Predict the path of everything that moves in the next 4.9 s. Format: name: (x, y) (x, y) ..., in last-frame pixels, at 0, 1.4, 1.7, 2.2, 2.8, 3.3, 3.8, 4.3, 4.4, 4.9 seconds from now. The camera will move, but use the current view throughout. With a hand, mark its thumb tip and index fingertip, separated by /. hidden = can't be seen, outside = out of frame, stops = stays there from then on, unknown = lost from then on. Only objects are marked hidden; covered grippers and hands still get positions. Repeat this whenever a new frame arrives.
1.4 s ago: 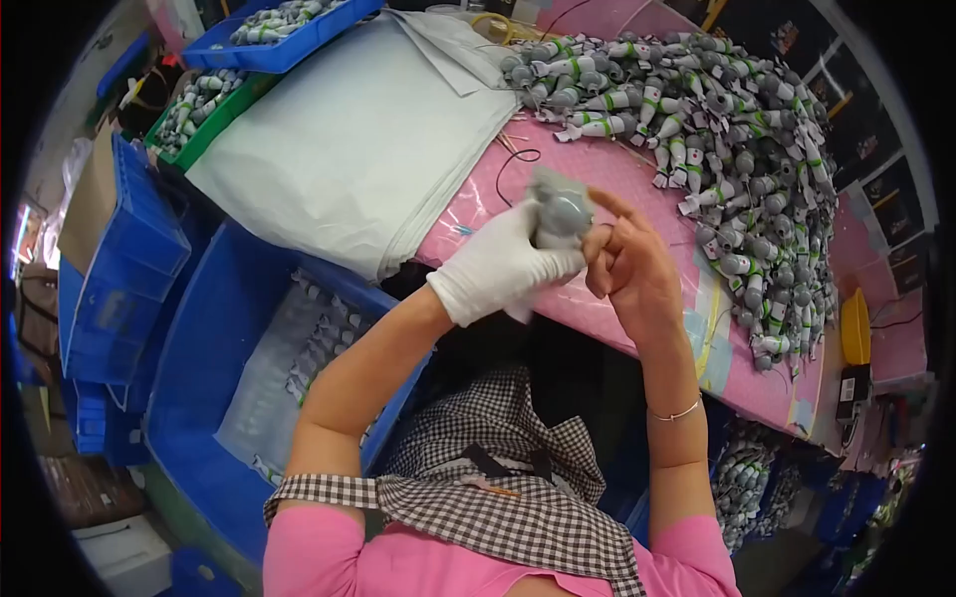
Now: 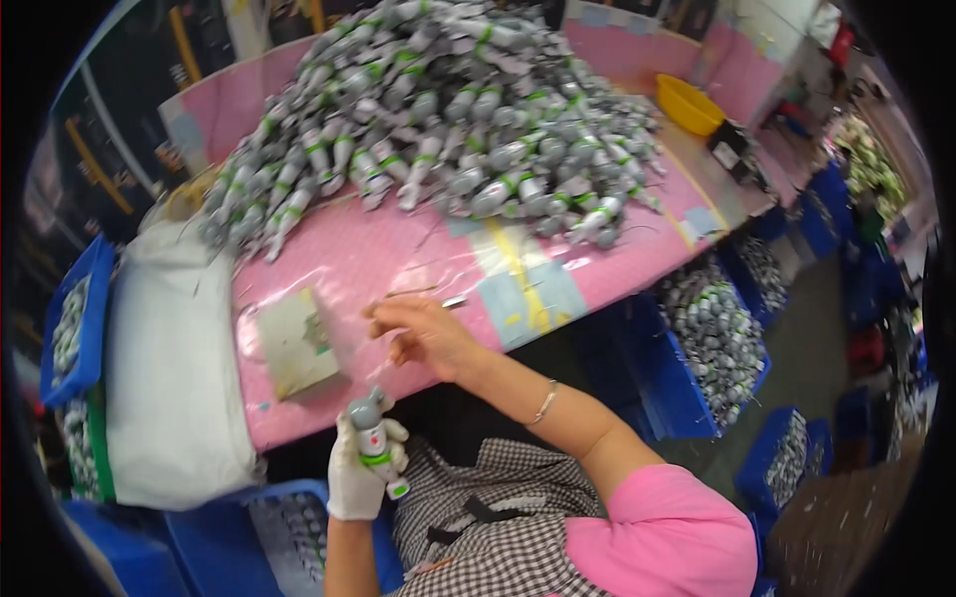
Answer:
white, grey and green toy arm: (373, 445) (326, 394) (244, 506) (339, 585) hidden hidden hidden hidden hidden hidden
white, grey and green toy arm: hidden hidden hidden hidden hidden (438, 147) (362, 280) (275, 352) (278, 339) (291, 321)
wooden cotton swab: (411, 291) (411, 291) (411, 291) (411, 291) (411, 291) (411, 291) (409, 289) (407, 286) (409, 286) (332, 346)
left hand: (332, 415)/(385, 407) (307, 368)/(325, 361) (252, 506)/(253, 503) (354, 590)/(353, 585) outside/(330, 593) (218, 504)/(196, 495) (288, 327)/(306, 305) (237, 330)/(248, 312) (240, 313)/(253, 302) (262, 290)/(268, 292)
right hand: (380, 308)/(367, 315) (345, 318)/(354, 317) (381, 276)/(362, 249) (451, 218)/(444, 215) (428, 207)/(426, 194) (417, 187)/(416, 179) (389, 332)/(369, 336) (417, 286)/(417, 271) (416, 282)/(421, 269) (342, 338)/(336, 335)

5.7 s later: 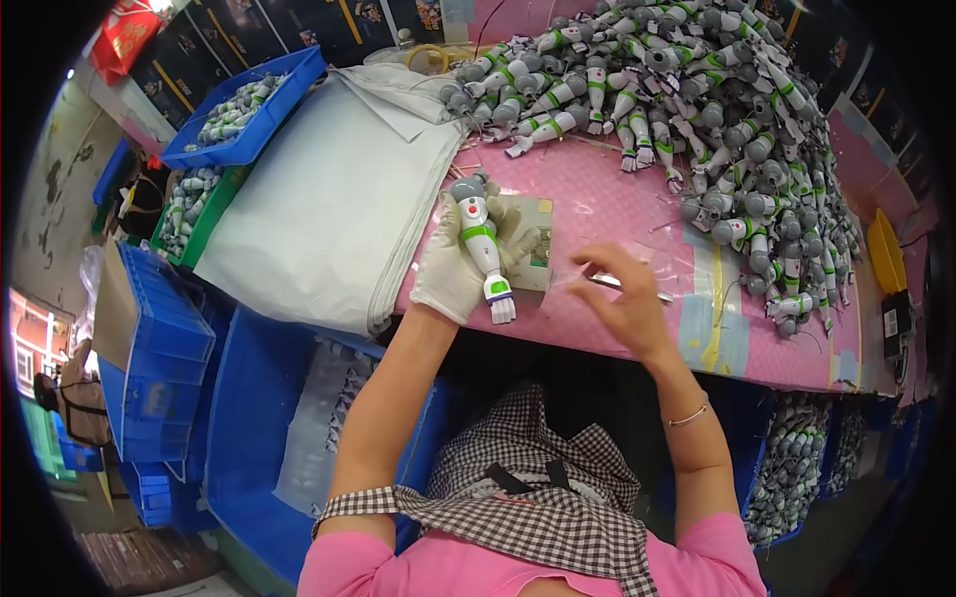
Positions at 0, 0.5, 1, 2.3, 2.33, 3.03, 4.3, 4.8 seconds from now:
white, grey and green toy arm: (478, 236) (500, 293) (523, 367) (461, 350) (435, 357) (329, 490) (341, 500) (330, 512)
left hand: (439, 195)/(488, 187) (471, 246)/(521, 247) (542, 344)/(551, 348) (469, 312)/(483, 307) (438, 327)/(444, 319) (343, 494)/(346, 492) (358, 509)/(353, 494) (257, 546)/(242, 549)
right hand: (573, 289)/(575, 262) (555, 297)/(548, 269) (582, 237)/(564, 243) (599, 220)/(594, 213) (598, 220)/(593, 210) (618, 189)/(609, 174) (629, 210)/(625, 196) (666, 262)/(678, 255)

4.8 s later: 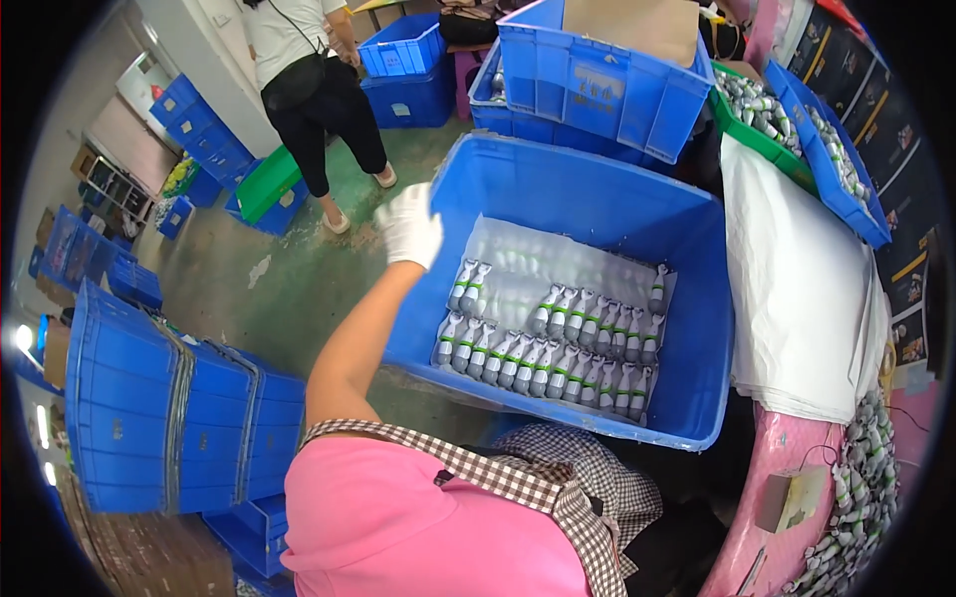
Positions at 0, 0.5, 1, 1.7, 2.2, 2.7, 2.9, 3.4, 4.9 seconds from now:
white, grey and green toy arm: hidden hidden hidden hidden hidden hidden hidden (828, 515) (801, 532)
left hand: (435, 208)/(425, 187) (425, 235)/(403, 232) (422, 239)/(399, 234) (661, 262)/(660, 229) (766, 394)/(778, 376) (806, 466)/(812, 458) (805, 503)/(806, 501) (831, 454)/(821, 473) (797, 499)/(785, 507)
right hand: (749, 594)/outside (791, 582)/(791, 585) (817, 541)/(838, 538) (828, 561)/(833, 559) unknown

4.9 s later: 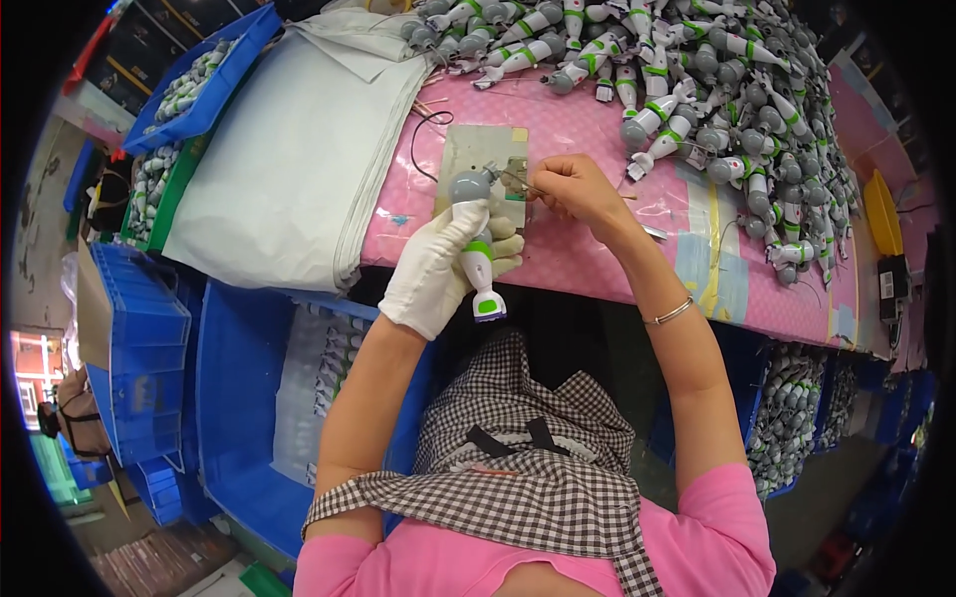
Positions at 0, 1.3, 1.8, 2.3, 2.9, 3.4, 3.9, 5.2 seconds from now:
white, grey and green toy arm: (476, 248) (329, 453) (330, 435) (298, 446) stops
white, grey and green toy arm: (654, 115) hidden hidden hidden (497, 163) (470, 194) (437, 232) (476, 247)
left hand: (468, 202)/(494, 202) (343, 451)/(345, 449) (349, 429)/(348, 426) (295, 332)/(283, 319) (485, 113)/(474, 95) (405, 195)/(423, 104) (394, 175)/(460, 171) (470, 201)/(492, 205)
right hand: (533, 181)/(532, 201) (668, 119)/(656, 101) (674, 113)/(678, 102) (670, 87)/(657, 60) (544, 188)/(562, 153) (563, 235)/(517, 206) (490, 300)/(473, 265) (534, 182)/(534, 202)

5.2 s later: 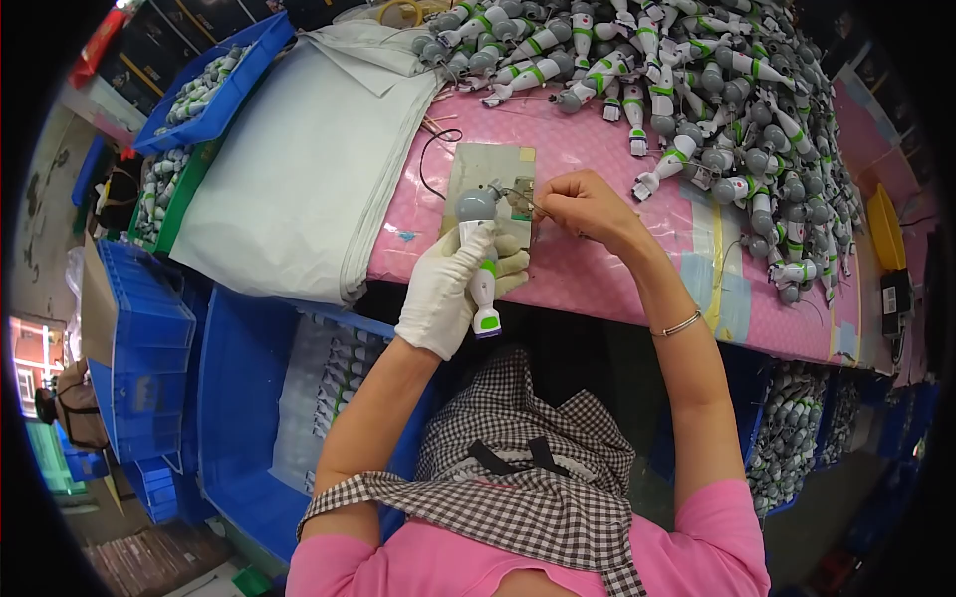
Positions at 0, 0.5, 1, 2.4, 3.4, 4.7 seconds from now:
white, grey and green toy arm: (482, 266) (435, 286) (315, 479) hidden hidden hidden
white, grey and green toy arm: (672, 158) hidden hidden (584, 181) (468, 210) (486, 263)
wooden cotton swab: hidden hidden hidden hidden (604, 211) (504, 245)
left hand: (478, 221)/(500, 225) (400, 244)/(439, 247) (321, 470)/(323, 469) (516, 149)/(538, 149) (461, 176)/(482, 159) (494, 269)/(480, 218)
right hand: (542, 203)/(541, 222) (555, 178)/(546, 172) (655, 205)/(649, 187) (613, 220)/(595, 209) (609, 234)/(603, 219) (521, 259)/(513, 243)

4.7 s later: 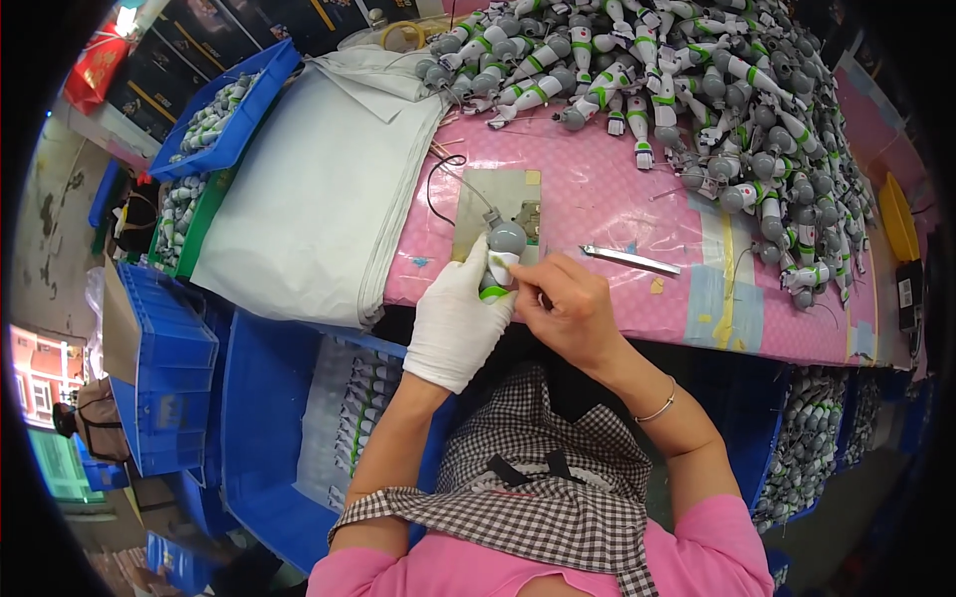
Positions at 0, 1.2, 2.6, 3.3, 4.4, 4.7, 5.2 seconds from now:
white, grey and green toy arm: (496, 287) (495, 289) (469, 307) (486, 295) (485, 300) (368, 365) (347, 502)
wooden cotton swab: (512, 269) (517, 264) (637, 230) (637, 230) hidden hidden hidden
left hand: (505, 292)/(489, 243) (515, 298)/(485, 238) (421, 247)/(491, 247) (497, 272)/(501, 270) (481, 258)/(506, 260) (353, 340)/(366, 335) (354, 498)/(355, 494)
right hand: (529, 282)/(520, 267) (535, 281)/(526, 270) (560, 268)/(546, 251) (550, 228)/(546, 240) (556, 211)/(561, 229) (605, 184)/(588, 166) (651, 167)/(641, 152)

